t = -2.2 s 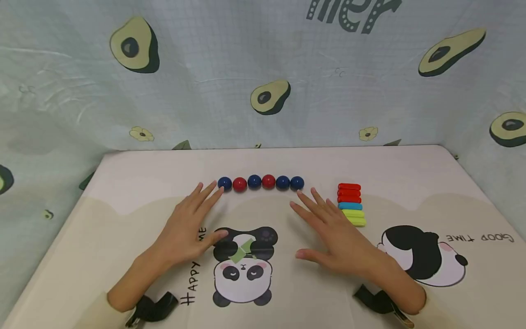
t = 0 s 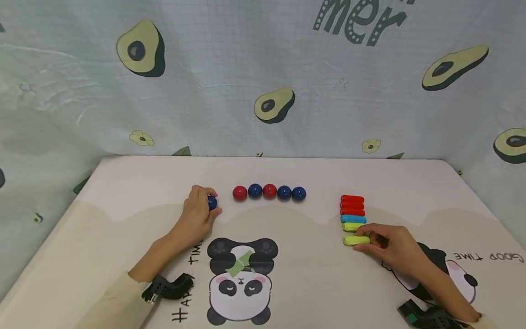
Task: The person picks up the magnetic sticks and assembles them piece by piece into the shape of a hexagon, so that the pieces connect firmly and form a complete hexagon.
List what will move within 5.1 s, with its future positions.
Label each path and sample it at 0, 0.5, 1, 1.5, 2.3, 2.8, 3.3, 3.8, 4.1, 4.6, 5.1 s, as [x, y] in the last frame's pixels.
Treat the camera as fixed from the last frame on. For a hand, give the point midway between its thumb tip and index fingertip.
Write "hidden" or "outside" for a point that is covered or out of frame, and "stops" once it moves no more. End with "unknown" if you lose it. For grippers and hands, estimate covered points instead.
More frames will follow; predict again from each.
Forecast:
dark blue magnetic ball: [211, 203] [236, 210] [260, 222] [263, 230] [254, 234] [249, 232] stops
yellow-green magnetic stick: [357, 240] [332, 229] [298, 219] [288, 230] [275, 227] [270, 221] [268, 222] stops
dark blue magnetic ball: [299, 194] [299, 194] [299, 194] [299, 194] [299, 194] [299, 194] [301, 196] [302, 198] [297, 206] [291, 213] [288, 216]
left hand: [216, 201] [240, 212] [262, 222] [267, 229] [265, 230] [264, 224] [263, 224] [264, 224] [264, 224] [266, 227] [267, 228]
right hand: [352, 243] [328, 232] [293, 222] [285, 232] [277, 225] [294, 194] [294, 197] [297, 196] [294, 205] [286, 214] [283, 217]

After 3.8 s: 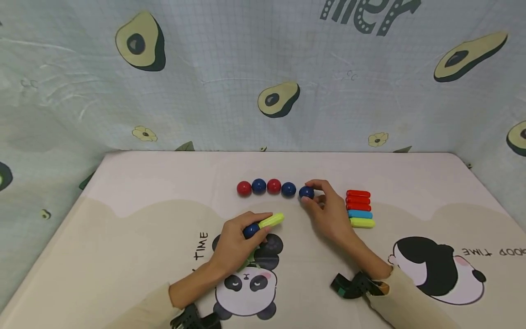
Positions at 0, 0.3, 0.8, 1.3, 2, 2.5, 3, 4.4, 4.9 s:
dark blue magnetic ball: [251, 231] [251, 231] [252, 232] [252, 233] [250, 238] [248, 239] [258, 255] [256, 266] [257, 267]
yellow-green magnetic stick: [271, 221] [271, 221] [273, 223] [273, 224] [267, 229] [266, 227] [267, 232] [262, 245] [262, 247]
dark blue magnetic ball: [307, 194] [302, 202] [295, 210] [292, 213] [284, 216] [280, 213] [274, 211] [268, 217] [268, 219]
yellow-green magnetic stick: [362, 223] [362, 223] [362, 223] [362, 223] [362, 223] [362, 223] [360, 223] [329, 214] [304, 212]
right hand: [302, 192] [298, 201] [291, 211] [288, 214] [289, 216] [344, 221] [362, 231] [329, 217] [302, 214]

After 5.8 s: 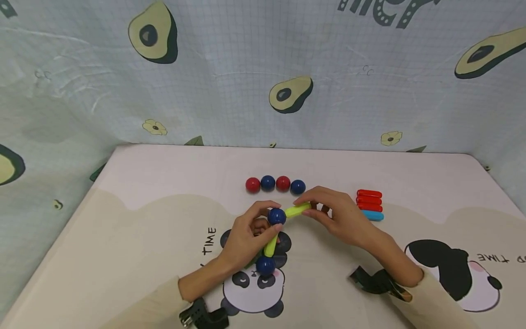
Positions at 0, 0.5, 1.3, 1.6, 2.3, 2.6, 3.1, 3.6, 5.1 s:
dark blue magnetic ball: [265, 266] [271, 280] [266, 278] [266, 279] [266, 280] [265, 280] [266, 280] [275, 289] [285, 298]
yellow-green magnetic stick: [270, 246] [269, 256] [263, 253] [263, 254] [263, 255] [263, 254] [263, 254] [268, 262] [273, 272]
dark blue magnetic ball: [277, 218] [267, 226] [257, 225] [257, 225] [258, 225] [257, 225] [257, 225] [262, 238] [262, 248]
yellow-green magnetic stick: [297, 210] [284, 215] [275, 210] [276, 211] [276, 212] [276, 212] [276, 212] [277, 216] [274, 225]
dark blue magnetic ball: [298, 187] [298, 187] [298, 187] [298, 187] [298, 193] [297, 194] [292, 196] [287, 200] [283, 205]
right hand: [296, 211] [286, 211] [311, 199] [297, 187] [292, 191] [292, 194] [288, 197] [286, 199] [291, 207]

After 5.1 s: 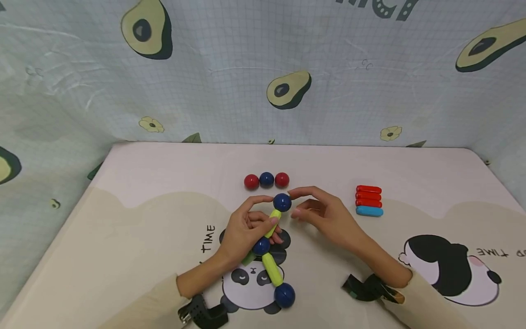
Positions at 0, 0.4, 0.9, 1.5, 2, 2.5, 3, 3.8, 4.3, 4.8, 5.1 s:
dark blue magnetic ball: [284, 295] [285, 293] [286, 292] [286, 292] [286, 292] [285, 294] [285, 296] [285, 296] [296, 300] [301, 290] [301, 288]
dark blue magnetic ball: [261, 246] [261, 245] [259, 246] [259, 247] [258, 247] [258, 249] [257, 250] [257, 251] [258, 260] stops
yellow-green magnetic stick: [273, 222] [272, 221] [268, 222] [267, 224] [266, 224] [264, 227] [264, 228] [263, 229] [261, 238] [256, 241] [256, 241]
dark blue magnetic ball: [282, 202] [281, 201] [274, 201] [273, 202] [272, 202] [270, 204] [270, 205] [270, 205] [264, 211] [253, 213] [252, 212]
light blue magnetic stick: [369, 211] [369, 211] [370, 212] [370, 212] [371, 214] [370, 214] [334, 205] [292, 207] [286, 207] [274, 203] [273, 202]
right hand: [290, 204] [330, 207] [370, 212] [376, 215] [374, 218] [373, 217] [336, 208] [294, 208] [287, 207] [276, 201] [280, 192]

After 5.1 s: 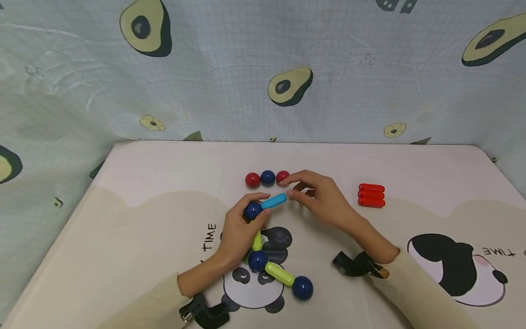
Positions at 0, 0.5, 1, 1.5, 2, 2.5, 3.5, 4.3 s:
dark blue magnetic ball: [302, 288] [303, 287] [303, 287] [303, 287] [303, 290] [303, 290] [303, 292] [316, 300]
yellow-green magnetic stick: [279, 274] [280, 274] [280, 274] [280, 275] [280, 276] [280, 276] [280, 278] [291, 290]
dark blue magnetic ball: [257, 261] [258, 262] [258, 262] [258, 262] [257, 263] [257, 263] [258, 265] [266, 281]
yellow-green magnetic stick: [256, 239] [257, 240] [256, 240] [256, 240] [256, 241] [256, 241] [256, 243] [260, 255]
dark blue magnetic ball: [253, 211] [253, 211] [252, 211] [253, 211] [252, 213] [252, 212] [252, 213] [254, 223]
light blue magnetic stick: [274, 201] [273, 202] [274, 202] [273, 202] [274, 203] [274, 203] [274, 204] [271, 214]
red magnetic ball: [283, 177] [283, 177] [283, 179] [291, 186] [300, 192] [298, 192] [293, 195] [288, 202]
left hand: [267, 203] [267, 204] [267, 204] [267, 204] [269, 205] [268, 205] [268, 206] [274, 212]
right hand: [281, 190] [279, 178] [277, 178] [283, 187] [293, 194] [290, 194] [288, 196] [294, 203]

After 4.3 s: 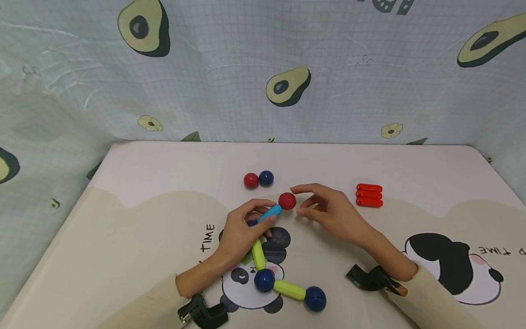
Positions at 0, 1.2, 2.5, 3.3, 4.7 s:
dark blue magnetic ball: [265, 281] [264, 280] [264, 280] [264, 280] [267, 295]
yellow-green magnetic stick: [259, 255] [259, 254] [259, 254] [259, 254] [252, 271]
dark blue magnetic ball: [252, 223] [252, 223] [252, 223] [252, 223] [239, 251]
light blue magnetic stick: [270, 214] [270, 214] [270, 213] [270, 214] [250, 230]
red magnetic ball: [287, 201] [287, 201] [287, 201] [287, 200] [260, 206]
red magnetic stick: [369, 203] [368, 202] [363, 204] [316, 200] [280, 199]
left hand: [273, 211] [272, 211] [272, 212] [272, 211] [261, 202]
right hand: [293, 203] [370, 211] [360, 207] [312, 202] [277, 200]

